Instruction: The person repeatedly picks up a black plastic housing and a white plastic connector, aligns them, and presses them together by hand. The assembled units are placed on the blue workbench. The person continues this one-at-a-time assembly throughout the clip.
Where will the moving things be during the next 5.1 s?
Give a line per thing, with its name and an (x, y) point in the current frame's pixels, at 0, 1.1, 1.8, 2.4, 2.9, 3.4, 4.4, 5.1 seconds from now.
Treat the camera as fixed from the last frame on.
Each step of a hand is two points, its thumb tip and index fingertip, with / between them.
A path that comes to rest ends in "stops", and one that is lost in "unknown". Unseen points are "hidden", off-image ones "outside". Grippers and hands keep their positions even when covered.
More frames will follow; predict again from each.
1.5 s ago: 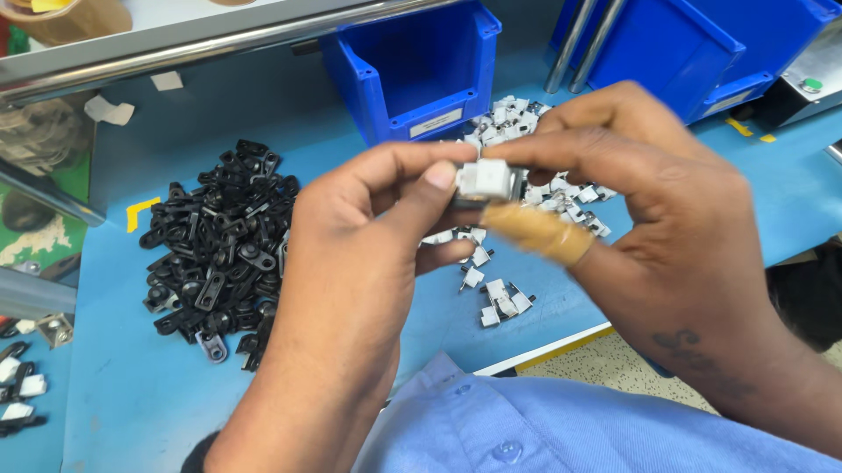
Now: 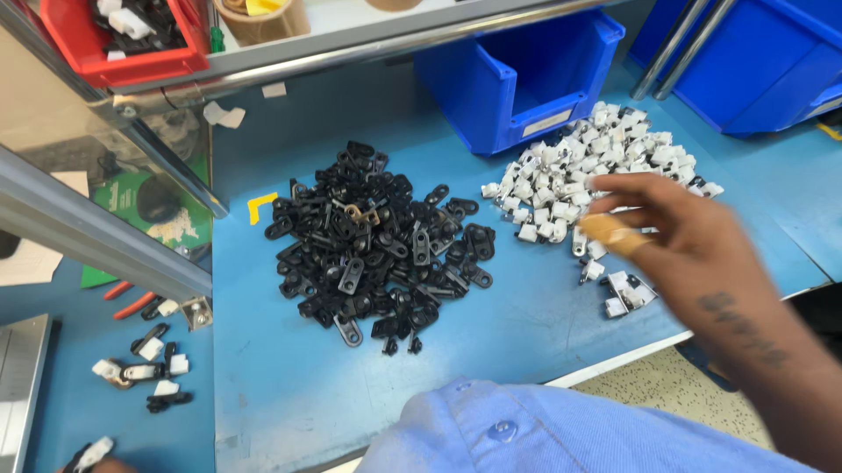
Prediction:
black and white assembled unit: (89, 456) (267, 426) hidden hidden hidden hidden hidden hidden
black plastic housing: hidden (529, 228) (645, 244) (684, 227) (805, 126) (770, 118) (750, 128) (728, 152)
white plastic connector: (592, 271) (615, 269) (626, 252) (664, 225) (766, 127) (727, 136) (712, 144) (684, 164)
left hand: (107, 437)/(74, 439) (535, 239)/(518, 215) (651, 240)/(645, 220) (704, 220)/(699, 202) outside/(804, 94) (790, 146)/(795, 74) (802, 141)/(756, 112) (826, 153)/(796, 132)
right hand: (595, 234)/(594, 194) (640, 283)/(636, 264) (666, 263)/(658, 244) (716, 228)/(703, 215) outside/(827, 109) (813, 128)/(791, 117) (825, 149)/(772, 137) (807, 166)/(746, 163)

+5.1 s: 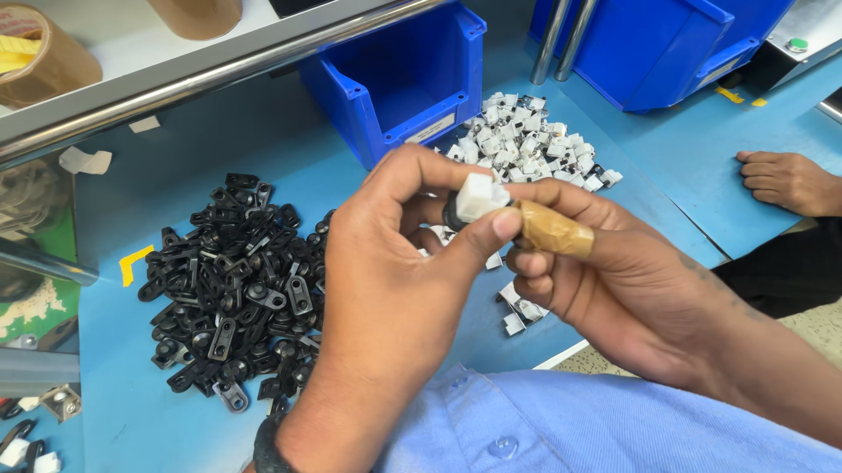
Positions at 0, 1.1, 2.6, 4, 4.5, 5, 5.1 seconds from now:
black plastic housing: (460, 210) (533, 186) outside hidden hidden outside outside
white plastic connector: (480, 197) (538, 218) outside hidden hidden (88, 470) (88, 470)
black plastic housing: hidden hidden hidden (104, 335) (76, 381) (208, 368) (241, 364)
white plastic connector: (528, 310) (528, 310) (528, 310) (603, 206) hidden hidden hidden
left hand: (522, 219)/(490, 198) (546, 166)/(548, 162) outside (118, 311)/(100, 322) (65, 391)/(72, 401) (193, 397)/(153, 420) (256, 350)/(216, 361)
right hand: (551, 212)/(512, 204) (584, 168)/(561, 179) (445, 279)/(444, 262) (619, 224)/(606, 199) (743, 172)/(746, 148) stops

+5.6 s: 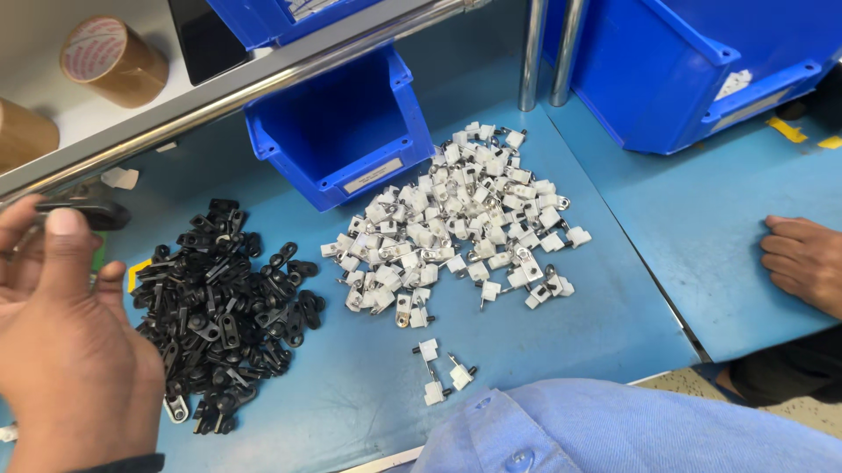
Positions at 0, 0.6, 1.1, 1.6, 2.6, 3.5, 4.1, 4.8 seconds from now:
black plastic housing: (84, 214) (87, 235) (46, 78) (165, 176) outside outside outside outside
white plastic connector: hidden (691, 82) (640, 79) (493, 71) outside outside outside outside
left hand: (71, 230)/(36, 218) (71, 229)/(41, 197) outside (181, 196)/(160, 107) outside outside outside outside
right hand: (739, 233)/(754, 209) (726, 212)/(742, 191) (653, 180)/(666, 157) (479, 171)/(489, 109) outside outside outside/(10, 402) outside

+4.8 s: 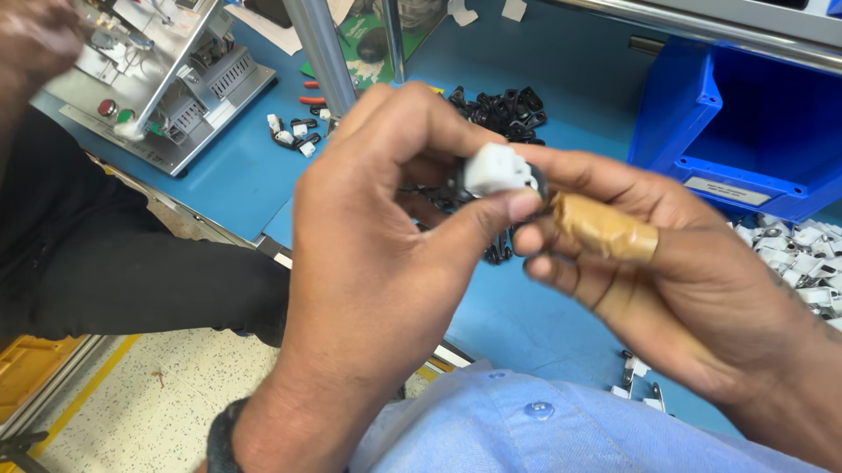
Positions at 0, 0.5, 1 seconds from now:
black plastic housing: (497, 181) (479, 187) (408, 97)
white plastic connector: (499, 172) (472, 236) (410, 151)
left hand: (532, 199)/(491, 171) (450, 172)/(476, 168) (371, 90)/(396, 78)
right hand: (579, 210)/(526, 166) (500, 183)/(498, 181) (433, 121)/(434, 127)

